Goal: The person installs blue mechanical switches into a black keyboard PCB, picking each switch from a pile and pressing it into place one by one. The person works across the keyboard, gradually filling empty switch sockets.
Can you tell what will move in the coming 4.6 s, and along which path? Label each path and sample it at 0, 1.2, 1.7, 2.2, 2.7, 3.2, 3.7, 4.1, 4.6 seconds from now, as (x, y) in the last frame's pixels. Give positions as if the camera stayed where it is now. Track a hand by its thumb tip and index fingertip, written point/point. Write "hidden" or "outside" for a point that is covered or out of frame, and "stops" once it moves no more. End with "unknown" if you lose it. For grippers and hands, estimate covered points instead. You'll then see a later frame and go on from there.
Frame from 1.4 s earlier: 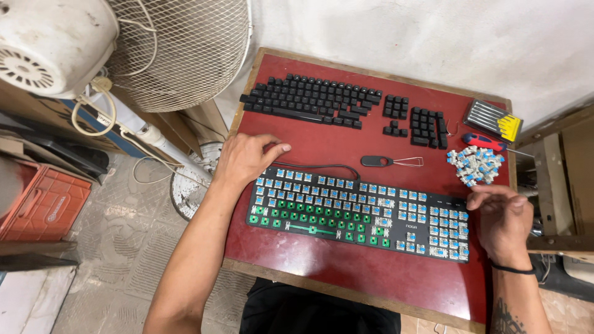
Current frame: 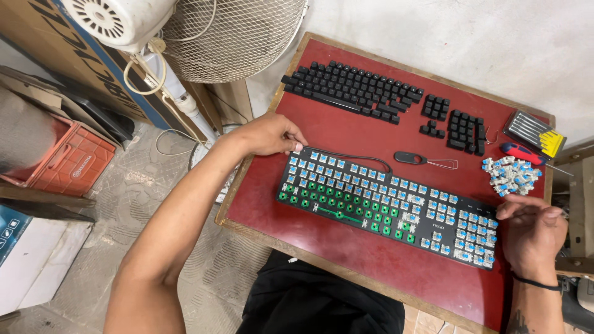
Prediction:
blue mechanical switch: hidden hidden hidden (527, 197) (509, 199) (514, 193) (397, 188) (318, 184) (315, 190)
left hand: (300, 148)/(305, 146) (317, 103)/(320, 115) (315, 108)/(322, 118) (293, 87)/(298, 103) (297, 90)/(300, 107) (297, 93)/(306, 105) (303, 90)/(314, 103) (306, 90)/(313, 104) (309, 91)/(315, 105)
right hand: (555, 211)/(511, 200) (528, 198)/(494, 195) (572, 202)/(516, 190) (541, 194)/(540, 193) (516, 199)/(517, 198) (528, 203)/(529, 192) (402, 201)/(396, 194) (319, 192)/(320, 188) (315, 188)/(321, 190)

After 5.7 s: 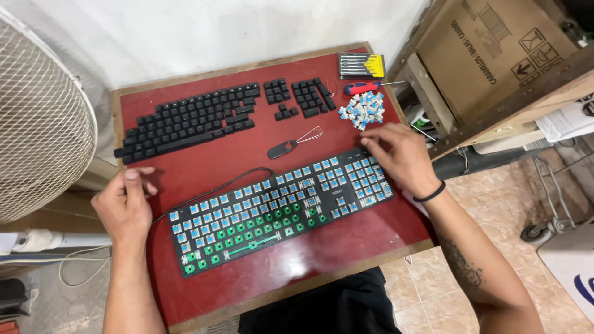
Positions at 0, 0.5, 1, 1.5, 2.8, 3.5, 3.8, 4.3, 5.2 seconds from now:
blue mechanical switch: hidden (363, 131) (364, 134) (367, 132) (222, 233) stops
blue mechanical switch: hidden hidden hidden hidden hidden hidden hidden (379, 117) (385, 136)
left hand: (131, 165)/(152, 170) (137, 166)/(155, 172) (138, 169)/(154, 173) (133, 170)/(153, 172) (136, 166)/(152, 176) (140, 170)/(159, 169) (141, 169)/(160, 172) (145, 169)/(160, 174) (137, 168)/(155, 174)
right hand: (362, 143)/(361, 138) (368, 133)/(367, 129) (372, 133)/(366, 129) (373, 146)/(374, 137) (218, 236)/(216, 234) (255, 220)/(246, 212) (364, 143)/(357, 137) (382, 121)/(384, 108) (387, 138)/(390, 132)

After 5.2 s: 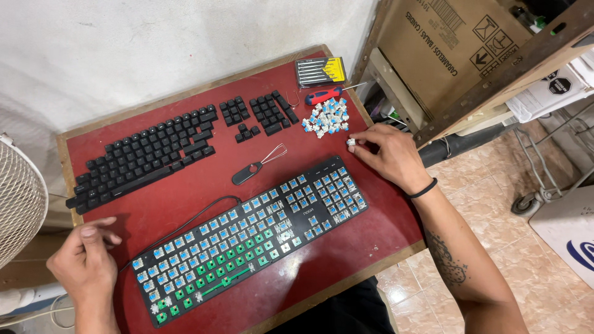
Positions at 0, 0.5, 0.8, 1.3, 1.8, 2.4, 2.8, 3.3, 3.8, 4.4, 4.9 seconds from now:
blue mechanical switch: (352, 143) (353, 151) (354, 152) (271, 198) (199, 268) stops
blue mechanical switch: hidden hidden hidden hidden hidden hidden hidden (344, 131) (347, 128) (350, 141) (344, 145)
left hand: (85, 222)/(111, 221) (84, 225)/(110, 221) (84, 224)/(109, 222) (82, 227)/(108, 224) (80, 223)/(106, 221) (84, 223)/(107, 228) (90, 224)/(114, 219) (100, 222)/(122, 221) (100, 222)/(117, 222) (97, 223)/(117, 238) (93, 223)/(112, 225)
right hand: (352, 147)/(354, 140) (363, 152)/(353, 141) (353, 159)/(348, 149) (270, 207)/(267, 201) (196, 279)/(198, 277) (187, 278)/(193, 268) (210, 272)/(206, 253) (349, 139)/(348, 134) (353, 132)/(350, 124) (354, 147)/(354, 133) (345, 147)/(343, 143)

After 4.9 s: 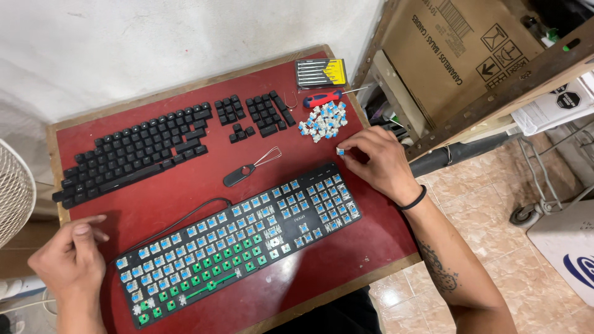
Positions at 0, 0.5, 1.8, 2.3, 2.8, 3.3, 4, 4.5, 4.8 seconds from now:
blue mechanical switch: (341, 151) (249, 220) (196, 265) stops
blue mechanical switch: hidden hidden hidden hidden hidden (337, 141) (340, 154) stops
right hand: (342, 153)/(340, 148) (252, 230)/(251, 225) (202, 268)/(211, 265) (286, 192)/(279, 184) (347, 129)/(344, 126) (341, 145)/(339, 138) (340, 164)/(337, 147) (340, 165)/(338, 146) (340, 160)/(339, 138)

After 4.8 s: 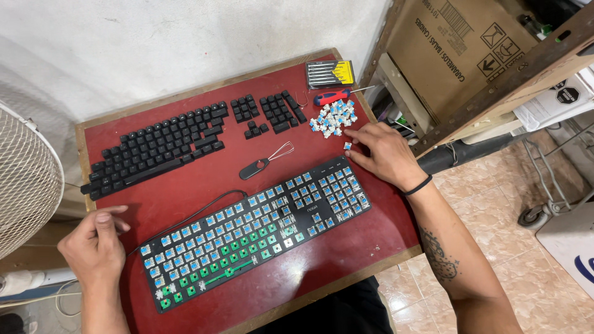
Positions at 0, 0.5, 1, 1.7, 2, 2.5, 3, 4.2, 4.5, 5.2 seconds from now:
blue mechanical switch: (348, 146) (346, 147) (247, 225) (220, 248) stops
blue mechanical switch: hidden hidden hidden hidden hidden hidden hidden (334, 132) (337, 134) (343, 140)
left hand: (101, 212)/(123, 211) (103, 209)/(124, 208) (103, 208)/(125, 207) (102, 206)/(122, 212) (105, 209)/(125, 210) (151, 194)/(157, 196) (124, 198)/(132, 201) (96, 214)/(113, 222) (101, 214)/(117, 221) (103, 215)/(120, 220)
right hand: (348, 153)/(346, 132) (347, 148)/(351, 144) (255, 233)/(255, 227) (226, 255)/(234, 253) (231, 251)/(237, 250) outside/(282, 328) (323, 185)/(321, 176) (335, 142)/(339, 129) (342, 139)/(343, 134) (343, 141)/(344, 141)

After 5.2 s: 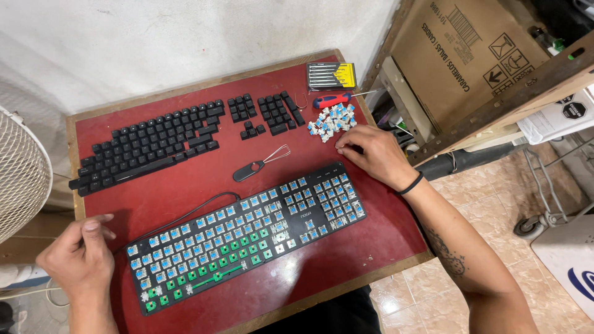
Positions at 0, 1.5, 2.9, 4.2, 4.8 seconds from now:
blue mechanical switch: (340, 148) (215, 250) (221, 251) stops
left hand: (88, 216)/(107, 221) (99, 218)/(111, 223) (100, 220)/(116, 221) (90, 218)/(108, 219) (86, 220)/(108, 225)
right hand: (340, 148)/(341, 149) (216, 259)/(229, 254) (281, 206)/(279, 196) (332, 149)/(332, 141) (334, 157)/(346, 148)

